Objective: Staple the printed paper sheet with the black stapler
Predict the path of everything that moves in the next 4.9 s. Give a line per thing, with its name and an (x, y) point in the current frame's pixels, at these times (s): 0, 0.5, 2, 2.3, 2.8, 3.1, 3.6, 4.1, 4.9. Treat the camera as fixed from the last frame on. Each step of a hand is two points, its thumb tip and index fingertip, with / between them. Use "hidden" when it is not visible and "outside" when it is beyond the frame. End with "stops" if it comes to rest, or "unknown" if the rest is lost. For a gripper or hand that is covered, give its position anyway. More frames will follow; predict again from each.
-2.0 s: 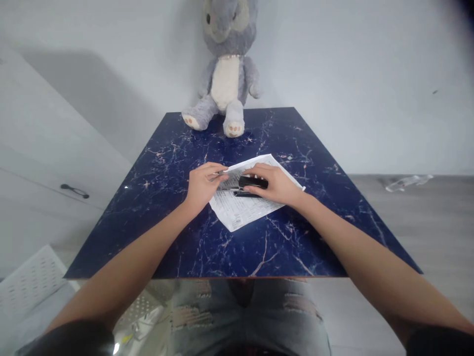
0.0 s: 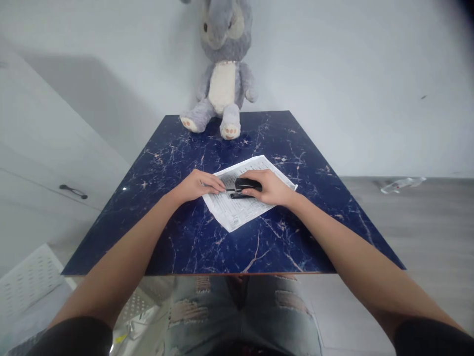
black stapler: (247, 188) (241, 191) (256, 187) (268, 190) (270, 209) (272, 206) (261, 201) (254, 199) (281, 180)
printed paper sheet: (244, 196) (244, 196) (236, 206) (227, 186) (221, 183) (221, 183) (203, 163) (197, 158) (222, 210)
left hand: (222, 193)/(224, 191) (229, 194)/(227, 186) (219, 182)/(217, 183) (209, 169)/(209, 173) (209, 168)/(206, 170) (215, 180)/(218, 163) (203, 167)/(206, 148) (203, 164)/(203, 146) (205, 184)/(210, 174)
right hand: (241, 192)/(238, 184) (233, 198)/(231, 190) (249, 170)/(245, 173) (266, 173)/(251, 181) (254, 200)/(259, 214) (259, 198)/(265, 211) (249, 193)/(249, 203) (247, 186)/(239, 195) (278, 179)/(263, 178)

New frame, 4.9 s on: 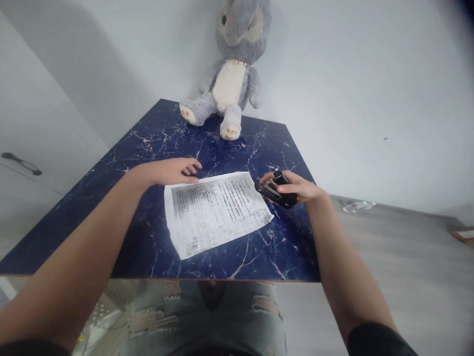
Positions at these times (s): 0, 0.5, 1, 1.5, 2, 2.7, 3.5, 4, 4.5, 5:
black stapler: (278, 190) (270, 176) (262, 186) (257, 190) (273, 189) (293, 188) (264, 201) (199, 196) stops
printed paper sheet: (216, 212) (216, 210) (212, 216) (211, 219) (212, 218) (220, 223) (250, 224) (260, 216) (195, 216) (204, 219)
left hand: (200, 182)/(205, 171) (218, 178)/(221, 176) (221, 179)/(226, 174) (222, 184)/(227, 177) (224, 186)/(227, 178) (231, 194)/(234, 187) (194, 160)/(195, 151) (188, 158)/(188, 148) (157, 144)/(149, 134) (181, 151)/(179, 144)
right hand: (279, 188)/(261, 184) (270, 182)/(266, 179) (262, 195)/(258, 193) (257, 175)/(265, 192) (254, 181)/(261, 192) (275, 192)/(276, 187) (252, 205)/(251, 201) (276, 179)/(273, 171) (207, 168)/(204, 158) (231, 176)/(229, 165)

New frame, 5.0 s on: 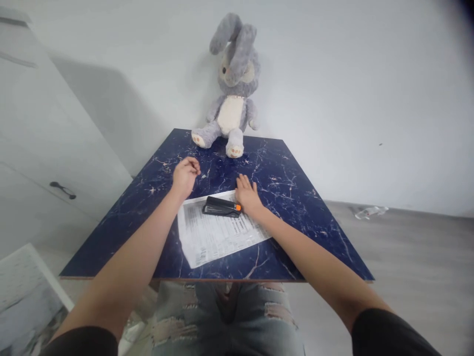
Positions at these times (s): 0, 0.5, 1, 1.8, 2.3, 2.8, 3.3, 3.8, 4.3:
black stapler: (221, 207) (251, 200) (252, 200) (248, 189) (258, 185) (250, 198) (248, 199) (246, 203) (246, 203)
printed paper sheet: (220, 226) (249, 217) stops
left hand: (197, 172)/(196, 166) (243, 203)/(240, 196) (240, 200)/(243, 190) (218, 168)/(233, 181) (219, 173)/(222, 175) (238, 185)/(239, 175) (244, 199)/(240, 188) (204, 179)/(207, 179) (225, 182)/(218, 180)
right hand: (238, 189)/(235, 180) (265, 188)/(260, 180) (260, 202)/(250, 195) (255, 196)/(245, 190) (257, 190)/(253, 183) (247, 199)/(245, 184) (249, 199)/(242, 198) (283, 184)/(280, 182) (274, 181)/(271, 178)

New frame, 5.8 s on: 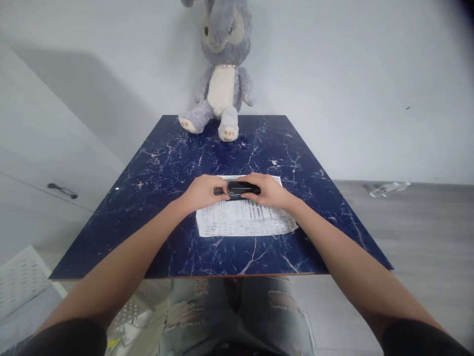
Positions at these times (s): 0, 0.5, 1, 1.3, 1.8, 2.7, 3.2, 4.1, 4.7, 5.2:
black stapler: (243, 190) (243, 190) (243, 190) (243, 190) (243, 190) (248, 182) (287, 170) (281, 181) (275, 183) (279, 179)
printed paper sheet: (244, 209) (244, 209) (244, 209) (244, 209) (244, 209) (242, 210) (236, 215) (226, 216) (227, 221) (230, 220)
left hand: (228, 197)/(225, 197) (228, 197)/(226, 193) (227, 199)/(224, 193) (228, 199)/(226, 196) (213, 199)/(215, 197) (223, 183)/(224, 178) (217, 182)/(222, 181) (219, 182)/(218, 185) (222, 186)/(223, 189) (223, 186)/(222, 189)
right hand: (243, 195)/(235, 184) (244, 195)/(236, 184) (244, 195)/(236, 184) (244, 195)/(236, 184) (244, 195)/(237, 183) (247, 185)/(243, 174) (287, 171)/(283, 162) (279, 185)/(272, 182) (267, 166)/(267, 179) (263, 185)/(266, 181)

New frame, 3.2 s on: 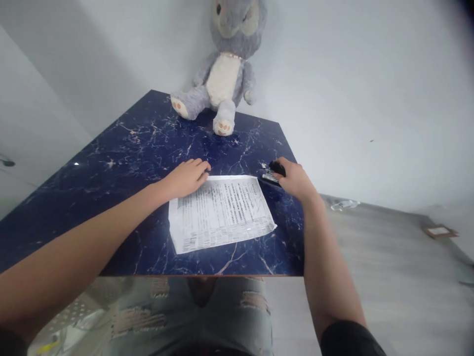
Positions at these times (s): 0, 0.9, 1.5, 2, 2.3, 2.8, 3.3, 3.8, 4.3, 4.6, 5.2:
black stapler: (274, 174) (268, 184) (262, 185) (267, 181) (281, 175) (219, 193) (265, 206) (265, 206) (265, 206) (265, 206) (224, 190)
printed paper sheet: (220, 212) (209, 212) (209, 217) (213, 216) (214, 217) (211, 216) (250, 225) (237, 206) (160, 212) (182, 199) (221, 212)
left hand: (205, 175)/(209, 175) (206, 175)/(205, 178) (209, 180)/(209, 183) (210, 180)/(208, 184) (212, 179)/(209, 183) (182, 143)/(185, 149) (172, 140)/(177, 146) (145, 130)/(147, 132) (70, 110)/(75, 133) (126, 124)/(116, 136) (209, 172)/(218, 170)
right hand: (275, 175)/(272, 166) (266, 188)/(260, 184) (258, 167)/(256, 180) (251, 185)/(254, 182) (274, 180)/(281, 178) (221, 201)/(226, 196) (275, 192)/(268, 192) (248, 167)/(238, 158) (172, 161)/(162, 146) (216, 171)/(207, 156) (247, 188)/(236, 178)

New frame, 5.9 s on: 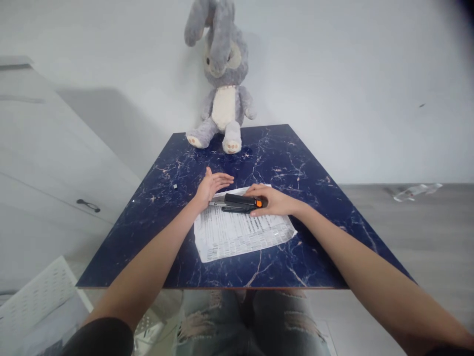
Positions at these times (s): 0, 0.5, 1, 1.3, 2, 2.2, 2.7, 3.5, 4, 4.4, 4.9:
black stapler: (244, 203) (244, 186) (251, 199) (244, 203) (246, 203) (246, 203) (246, 203) (253, 193) stops
small strip of staples: (175, 186) (175, 186) (175, 186) (175, 186) (175, 186) (181, 186) (198, 186) (232, 187) hidden hidden hidden
left hand: (209, 163)/(230, 178) (219, 168)/(231, 176) (208, 164)/(211, 166) (236, 188)/(229, 175) (208, 173)/(206, 170) (192, 183)/(181, 182) (193, 184)/(197, 180) (235, 189)/(235, 184) (234, 193)/(237, 192) (237, 195)/(238, 194) (238, 196)/(238, 194)
right hand: (250, 214)/(241, 202) (257, 186)/(240, 183) (249, 203)/(254, 199) (244, 206)/(240, 186) (272, 171)/(274, 172) (286, 172)/(285, 172) (276, 171)/(275, 169) (257, 198)/(252, 191) stops

